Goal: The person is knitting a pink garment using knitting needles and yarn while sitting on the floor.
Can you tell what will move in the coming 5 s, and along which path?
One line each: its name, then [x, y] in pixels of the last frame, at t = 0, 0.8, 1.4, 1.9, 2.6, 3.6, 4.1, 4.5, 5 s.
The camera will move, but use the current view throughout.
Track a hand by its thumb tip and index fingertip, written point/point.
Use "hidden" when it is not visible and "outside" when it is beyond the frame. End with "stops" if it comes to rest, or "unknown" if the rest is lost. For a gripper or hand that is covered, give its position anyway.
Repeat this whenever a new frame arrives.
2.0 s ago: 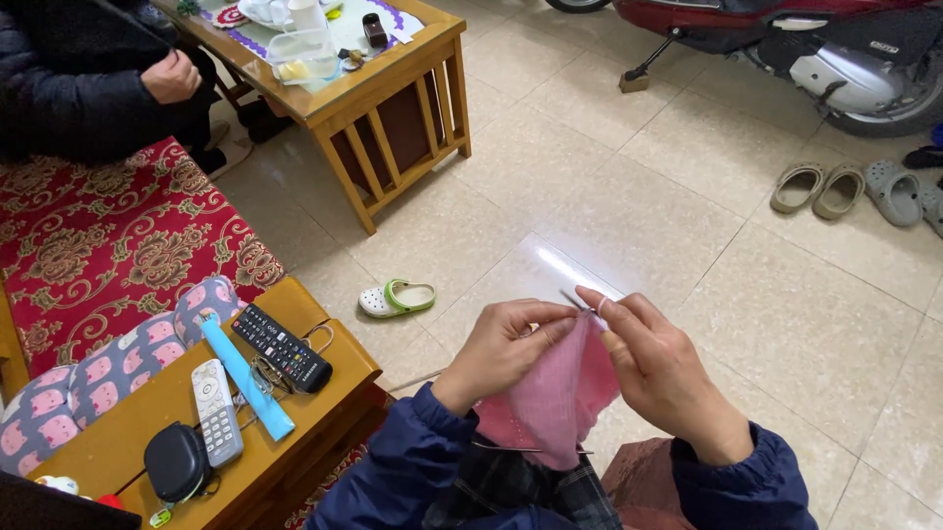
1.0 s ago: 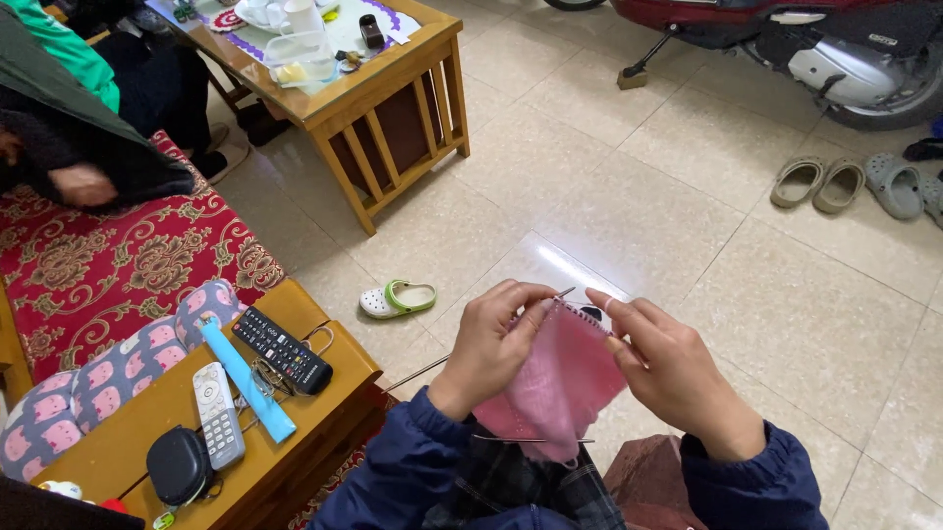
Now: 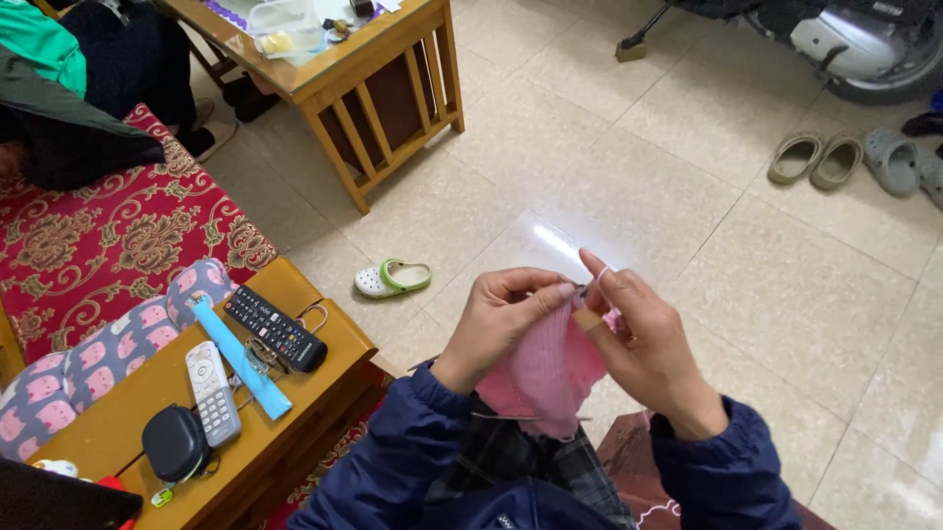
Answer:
metal knitting needle: [494, 333] [458, 313] [485, 309] [472, 320] [480, 312] [474, 318] [481, 327] [485, 314] [486, 311]
metal knitting needle: [613, 342] [605, 323] [607, 312] [594, 330] [606, 315] [623, 311] [594, 345] [613, 318] [610, 319]
left hand: [575, 287]/[575, 282] [538, 277]/[547, 267] [538, 276]/[543, 268] [555, 292]/[562, 267] [538, 280]/[545, 274] [542, 289]/[557, 274] [570, 314]/[579, 301] [541, 278]/[550, 274] [539, 278]/[546, 278]
right hand: [577, 312]/[574, 253] [597, 320]/[578, 265] [610, 323]/[570, 283] [584, 334]/[587, 258] [614, 324]/[568, 286] [611, 310]/[582, 276] [577, 336]/[582, 257] [609, 312]/[582, 264] [612, 321]/[566, 282]

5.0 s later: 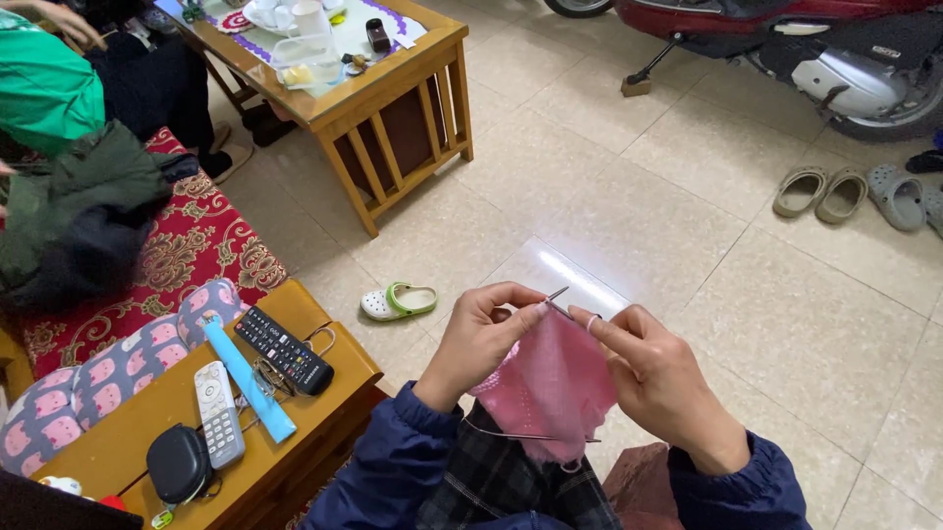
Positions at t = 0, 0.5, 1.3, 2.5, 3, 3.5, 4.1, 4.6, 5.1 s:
right hand: [619, 351]/[573, 312] [608, 353]/[597, 288] [598, 345]/[588, 290] [616, 336]/[590, 297] [618, 336]/[595, 297] [624, 340]/[597, 299] [619, 339]/[594, 302] [621, 344]/[592, 303] [616, 348]/[580, 314]

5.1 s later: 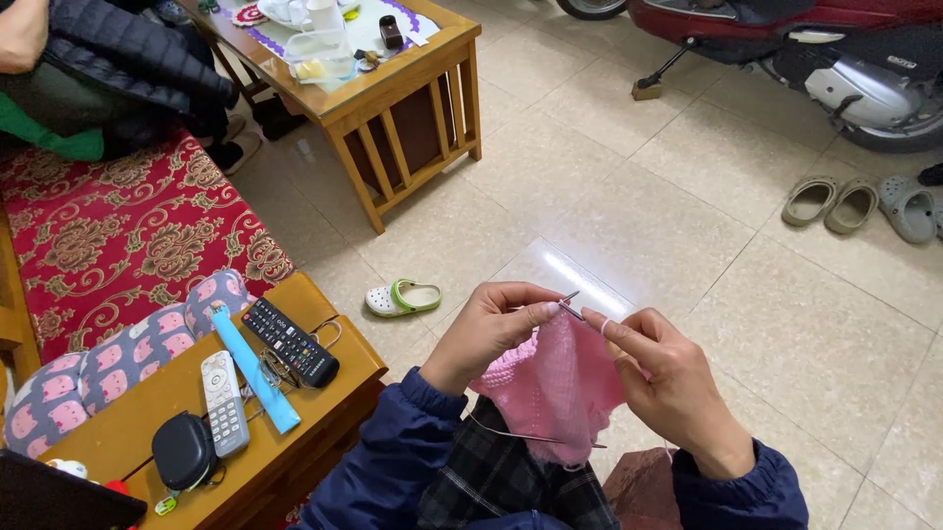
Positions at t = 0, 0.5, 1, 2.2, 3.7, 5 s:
left hand: [559, 308]/[569, 305] [534, 312]/[566, 301] [543, 310]/[566, 301] [564, 315]/[570, 316] [562, 333]/[575, 315] [544, 300]/[560, 288]
right hand: [623, 351]/[588, 315] [627, 346]/[593, 308] [624, 341]/[594, 306] [613, 341]/[592, 301] [606, 343]/[597, 285] [614, 336]/[628, 257]

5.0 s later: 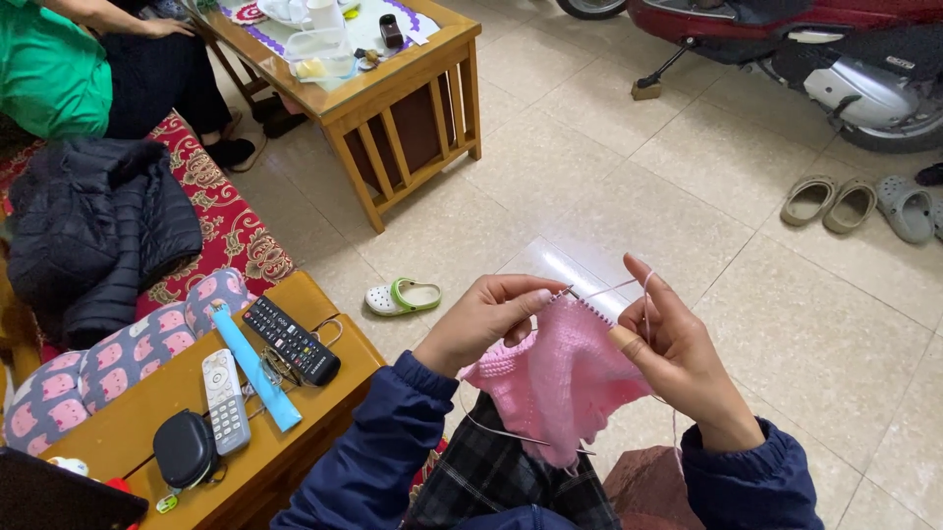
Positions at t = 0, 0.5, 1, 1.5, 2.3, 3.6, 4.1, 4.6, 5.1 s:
pink knitted garment: [558, 374] [560, 375] [560, 374] [561, 376] [560, 381] [558, 377] [566, 381] [553, 377] [545, 392]
metal knitting needle: [625, 336] [626, 337] [626, 336] [625, 338] [618, 345] [592, 342] [590, 359] [566, 347] [563, 375]
left hand: [547, 297]/[563, 285] [535, 306]/[558, 284] [537, 307]/[559, 284] [548, 302]/[563, 285] [557, 309]/[564, 285] [560, 310]/[562, 298] [580, 315]/[579, 304] [552, 305]/[555, 302] [574, 326]/[580, 325]
right hand: [616, 334]/[630, 255] [617, 333]/[632, 256] [616, 334]/[632, 257] [617, 335]/[630, 259] [602, 345]/[611, 273] [679, 313]/[658, 280] [652, 298]/[648, 252] [617, 326]/[590, 369] [561, 355]/[561, 291]

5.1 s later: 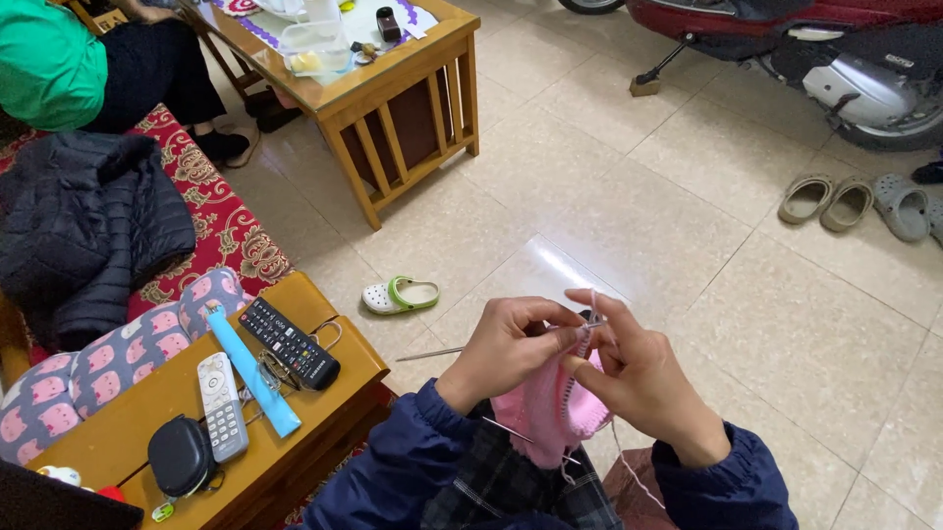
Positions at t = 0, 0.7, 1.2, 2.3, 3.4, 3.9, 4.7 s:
pink knitted garment: [551, 400] [557, 387] [556, 377] [560, 392] [556, 373] stops
metal knitting needle: [501, 340] [504, 338] [487, 333] [491, 338] [487, 332] [487, 340] [478, 339]
metal knitting needle: [570, 383] [620, 351] [624, 340] [599, 371] [622, 336] [608, 345] [620, 340]
left hand: [581, 332]/[588, 332] [567, 312]/[574, 316] [550, 307]/[561, 302] [581, 331]/[586, 323] [548, 299]/[556, 291] [564, 310]/[568, 296] [553, 304]/[560, 291]
right hand: [567, 361]/[568, 296] [607, 336]/[595, 285] [617, 341]/[591, 307] [585, 348]/[599, 272] [616, 343]/[586, 305] [597, 342]/[593, 281] [619, 341]/[587, 296]

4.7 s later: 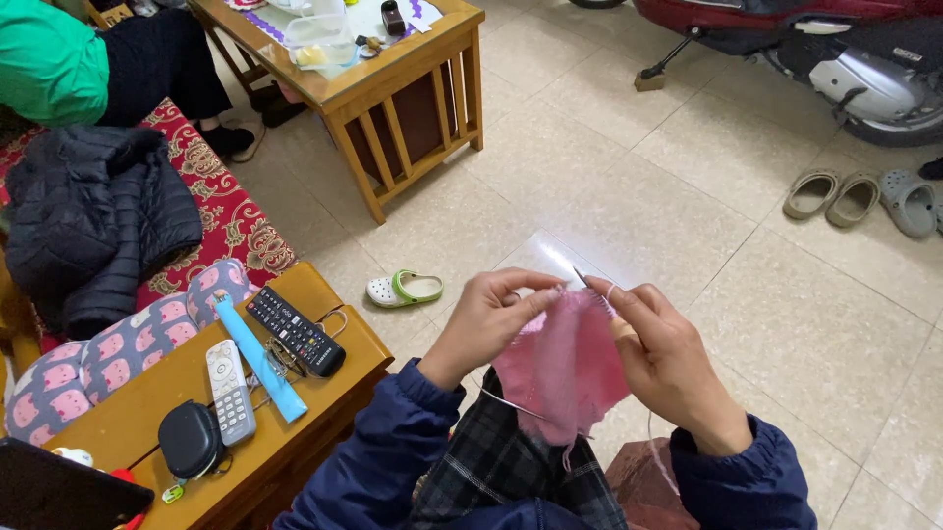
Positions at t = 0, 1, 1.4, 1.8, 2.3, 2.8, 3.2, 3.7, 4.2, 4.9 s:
pink knitted garment: [561, 365] [558, 366] [561, 365] [556, 367] [555, 370] [555, 373] [554, 378] [560, 399] [557, 377] [555, 372]
metal knitting needle: [483, 327] [477, 324] [491, 322] [492, 323] [499, 330] [496, 325] [507, 332] [500, 342] [493, 334] [489, 330]
metal knitting needle: [625, 328] [623, 330] [626, 331] [618, 335] [599, 341] [606, 342] [586, 343] [579, 385] [618, 346] [611, 336]
left hand: [559, 292]/[565, 280] [551, 289]/[559, 279] [555, 289]/[561, 272] [550, 293]/[559, 280] [555, 294]/[560, 281] [550, 296]/[555, 284] [552, 297]/[554, 281] [579, 346]/[589, 335] [561, 308]/[566, 301] [553, 297]/[557, 283]
right hand: [624, 330]/[592, 285] [619, 334]/[583, 300] [623, 331]/[584, 291] [620, 340]/[573, 297] [587, 335]/[576, 280] [613, 346]/[565, 296] [571, 340]/[566, 289] [580, 367]/[566, 301] [605, 327]/[579, 293] [608, 336]/[571, 298]

